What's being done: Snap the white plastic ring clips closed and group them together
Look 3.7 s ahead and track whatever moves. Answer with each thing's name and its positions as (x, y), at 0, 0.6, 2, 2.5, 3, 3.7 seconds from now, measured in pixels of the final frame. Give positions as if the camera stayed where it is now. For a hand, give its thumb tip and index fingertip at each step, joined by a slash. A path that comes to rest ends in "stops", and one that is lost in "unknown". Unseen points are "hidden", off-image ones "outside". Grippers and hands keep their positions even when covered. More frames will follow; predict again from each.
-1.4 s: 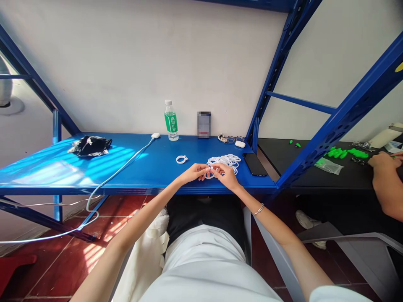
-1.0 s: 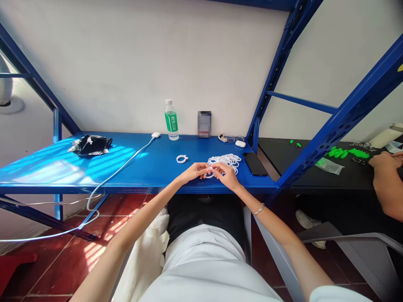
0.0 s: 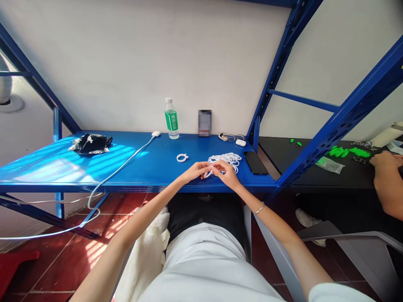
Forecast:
white plastic ring clip: (208, 173) (206, 176) (209, 217) (212, 217) (204, 206) (210, 163)
left hand: (213, 167)/(212, 171) (213, 167)/(212, 172) (212, 169)/(213, 173) (213, 169)/(213, 173) (212, 166)/(212, 169) (213, 169)/(213, 155)
right hand: (212, 169)/(211, 167) (212, 168)/(212, 168) (216, 218)/(200, 218) (213, 210)/(208, 211) (206, 200)/(206, 202) (209, 161)/(209, 167)

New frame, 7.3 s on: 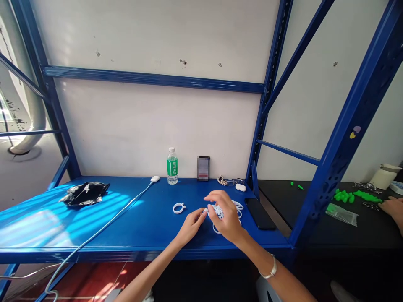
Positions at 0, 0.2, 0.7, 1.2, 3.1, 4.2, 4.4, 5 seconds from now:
right hand: (209, 205)/(204, 202) (206, 209)/(202, 210) stops

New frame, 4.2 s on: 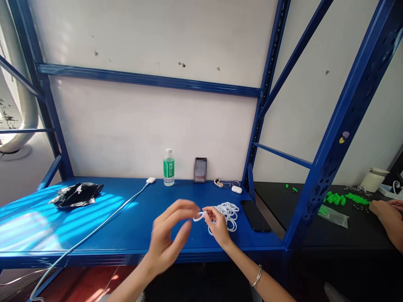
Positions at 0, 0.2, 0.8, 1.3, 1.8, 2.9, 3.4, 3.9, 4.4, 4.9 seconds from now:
left hand: (193, 213)/(199, 207) (203, 210)/(204, 210) (199, 210)/(200, 220) (205, 220)/(204, 209) (205, 217)/(206, 211) (203, 219)/(203, 208) (203, 218)/(204, 207) (203, 219)/(205, 208) (203, 219)/(204, 209) (203, 220)/(203, 210)

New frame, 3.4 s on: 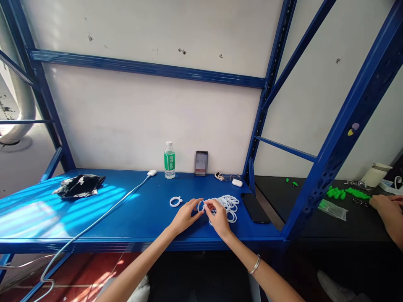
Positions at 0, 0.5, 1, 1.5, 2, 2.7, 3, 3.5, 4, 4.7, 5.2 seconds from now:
left hand: (204, 210)/(205, 200) (204, 210)/(206, 200) (204, 211)/(205, 201) (204, 211)/(204, 202) (204, 210)/(205, 200) (200, 203)/(202, 210) (199, 202)/(200, 212) (206, 211)/(205, 206) (206, 211)/(206, 205) (205, 208)/(205, 201) (204, 206)/(205, 202)

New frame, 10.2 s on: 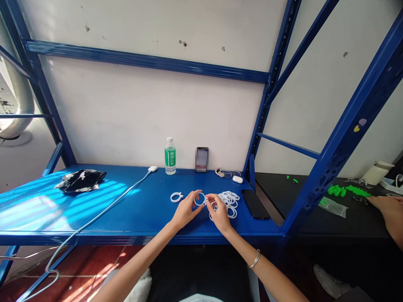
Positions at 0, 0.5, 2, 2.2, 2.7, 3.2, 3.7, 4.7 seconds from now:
left hand: (203, 204)/(202, 191) (202, 203)/(202, 191) (201, 199)/(201, 201) (206, 206)/(204, 195) (206, 206)/(204, 198) (207, 207)/(204, 199) (207, 206)/(204, 199) (204, 203)/(204, 206)

